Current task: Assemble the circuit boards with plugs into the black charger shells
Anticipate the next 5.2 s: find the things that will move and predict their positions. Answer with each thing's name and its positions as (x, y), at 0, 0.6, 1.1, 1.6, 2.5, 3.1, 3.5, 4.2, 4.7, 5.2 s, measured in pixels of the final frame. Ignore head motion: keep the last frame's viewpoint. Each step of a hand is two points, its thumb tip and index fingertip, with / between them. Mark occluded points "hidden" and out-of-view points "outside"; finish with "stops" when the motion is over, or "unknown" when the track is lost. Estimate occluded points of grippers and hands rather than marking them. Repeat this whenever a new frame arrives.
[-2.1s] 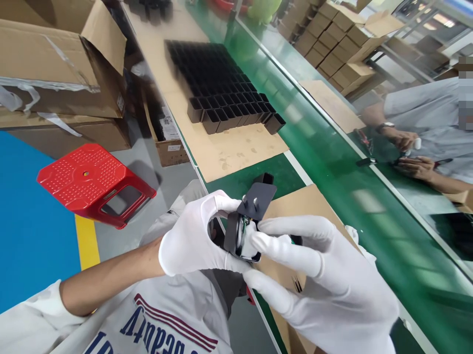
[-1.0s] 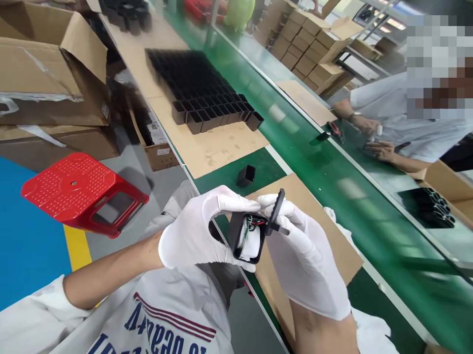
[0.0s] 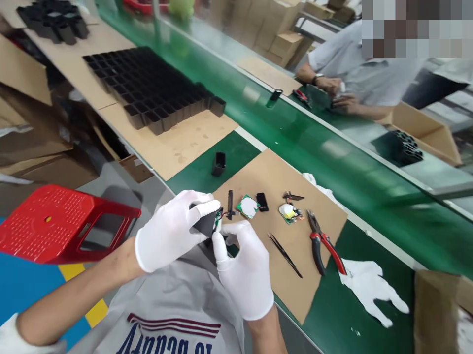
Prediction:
black charger shell: (207, 220) (254, 221) (287, 221) (287, 221) (283, 215) (275, 206) (262, 203) (269, 229) (252, 207) (271, 191)
circuit board with plug: (218, 220) (308, 232) (286, 226) (282, 224) (296, 225) (324, 249) (324, 248) (312, 246) (310, 252) (310, 252)
red and black pliers: (320, 241) (320, 241) (329, 248) (341, 284) (336, 277) (353, 295) (380, 287) (389, 289) stops
circuit board with plug: hidden hidden hidden hidden outside outside outside outside outside (464, 237)
left hand: (200, 221)/(218, 205) (293, 221)/(289, 231) (285, 235)/(304, 221) (280, 220)/(310, 217) (275, 206)/(300, 206) (271, 211)/(293, 199) (264, 216)/(274, 198) (282, 226)/(276, 214) (281, 221)/(261, 200) (287, 209)/(279, 190)
right hand: (220, 231)/(220, 234) (291, 241)/(287, 233) (327, 257)/(325, 266) (345, 300)/(348, 316) (333, 289)/(339, 309) (364, 305)/(353, 323) (379, 303)/(381, 313) (308, 256)/(311, 238) (313, 213)/(321, 214) (412, 234)/(428, 236)

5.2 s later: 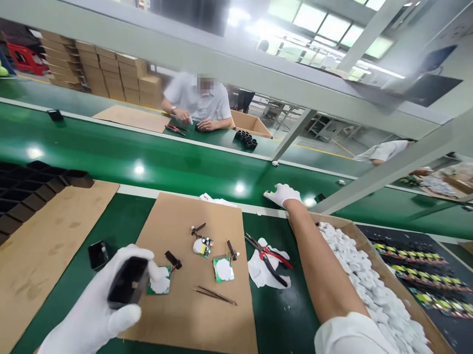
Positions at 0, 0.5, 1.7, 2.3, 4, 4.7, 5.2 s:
black charger shell: (128, 282) (185, 233) (180, 251) (179, 254) (186, 257) stops
circuit board with plug: (271, 199) (257, 188) (185, 249) (178, 248) hidden (186, 255) (183, 254)
left hand: (142, 302)/(149, 260) (193, 252)/(197, 229) (194, 259)/(191, 230) (195, 262)/(195, 236) (201, 270)/(193, 251) (199, 269)/(196, 236) (197, 263)/(197, 239)
right hand: (268, 194)/(273, 190) (252, 189)/(257, 187) (186, 268)/(190, 226) (184, 263)/(183, 236) unknown

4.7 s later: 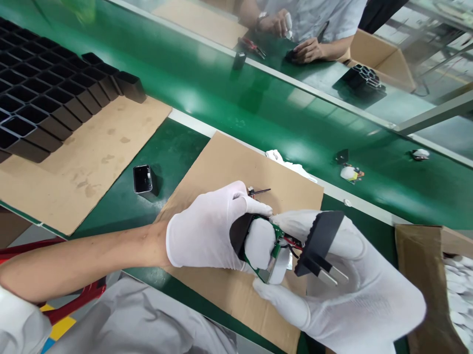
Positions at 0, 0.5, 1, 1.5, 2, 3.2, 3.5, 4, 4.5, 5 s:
black charger shell: (242, 236) (242, 236) (242, 235) (244, 234) (249, 230) (247, 228) (250, 228) (246, 214) (248, 230) outside
circuit board with plug: (263, 246) (262, 244) (260, 243) (260, 243) (268, 241) (261, 240) (262, 236) (253, 218) (257, 236) hidden
left hand: (265, 263)/(271, 214) (265, 254)/(271, 219) (262, 252)/(269, 221) (271, 264)/(273, 231) (266, 258)/(274, 222) (255, 242)/(270, 218) (265, 245)/(273, 215) (261, 230)/(271, 200) (265, 234)/(300, 204) unknown
right hand: (250, 269)/(282, 257) (252, 260)/(276, 247) (252, 258)/(273, 248) (253, 247)/(269, 234) (250, 247)/(263, 217) (237, 250)/(261, 225) (243, 244)/(260, 206) (237, 241)/(266, 191) (242, 242)/(310, 208) unknown

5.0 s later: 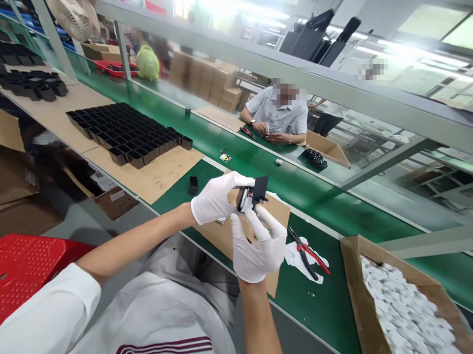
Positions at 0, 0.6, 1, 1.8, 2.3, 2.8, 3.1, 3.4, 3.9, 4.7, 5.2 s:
black charger shell: (245, 200) (239, 215) (235, 214) (229, 215) (232, 212) (234, 216) (227, 218) (226, 214) (229, 214) (231, 205) (237, 206)
circuit board with plug: (248, 202) (238, 205) (235, 203) (232, 212) (232, 207) (236, 211) (229, 216) (228, 212) (232, 213) (233, 201) (240, 203)
left hand: (250, 201)/(257, 185) (244, 235)/(246, 203) (242, 235)/(245, 201) (203, 197)/(206, 195) (201, 197)/(204, 195) (202, 198)/(205, 197) (203, 200)/(205, 199) (205, 202)/(208, 201) (207, 208)/(209, 203) (226, 250)/(228, 225) (235, 228)/(226, 229)
right hand: (238, 213)/(246, 209) (243, 223)/(248, 209) (242, 225)/(227, 208) (236, 238)/(237, 227) (236, 243)/(243, 228) (242, 244)/(243, 233) (232, 241)/(238, 231) (233, 238)/(238, 229) (232, 238)/(239, 240) (231, 243)/(246, 233) (229, 246)/(241, 226)

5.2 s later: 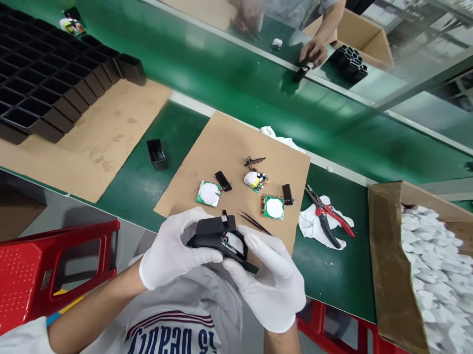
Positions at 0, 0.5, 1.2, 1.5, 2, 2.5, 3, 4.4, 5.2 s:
black charger shell: (225, 246) (228, 227) (292, 105) (273, 84) stops
circuit board with plug: (232, 244) (231, 222) (297, 96) (277, 78) stops
black charger shell: (157, 153) (157, 153) (157, 153) (169, 157) (232, 178) (241, 189) (228, 186) (237, 194) (237, 201)
circuit board with plug: (255, 180) (255, 180) (255, 180) (259, 179) (300, 182) (295, 190) (290, 197) (292, 181) (259, 204)
left hand: (232, 252)/(219, 231) (197, 212)/(196, 198) (173, 162)/(153, 120) (177, 169)/(174, 142) (234, 203)/(241, 152) (243, 208)/(249, 165) (231, 199)/(236, 163) (238, 214)/(243, 172) (247, 215)/(257, 179)
right hand: (226, 255)/(242, 237) (242, 240)/(240, 226) (300, 91)/(307, 90) (257, 178)/(264, 165) (313, 191)/(313, 164) unknown

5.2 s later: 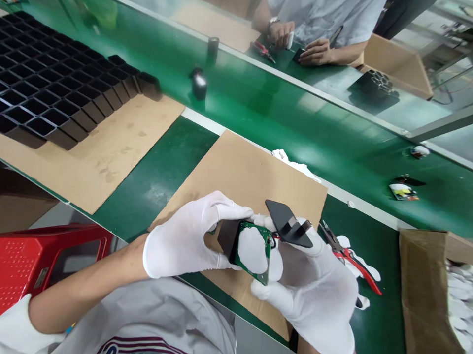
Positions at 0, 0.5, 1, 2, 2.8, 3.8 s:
black charger shell: (231, 239) (228, 235) (226, 234) (225, 232) (229, 239) (135, 214)
circuit board with plug: (253, 251) (248, 246) (245, 243) (242, 240) (239, 244) (145, 214)
left hand: (241, 256)/(256, 217) (240, 256)/(252, 214) (237, 253)/(249, 213) (237, 253)/(245, 211) (237, 259)/(247, 221) (134, 216)/(138, 211)
right hand: (240, 282)/(265, 229) (239, 272)/(261, 229) (234, 265)/(253, 228) (231, 258)/(252, 215) (219, 257)/(234, 216) (146, 228)/(143, 213)

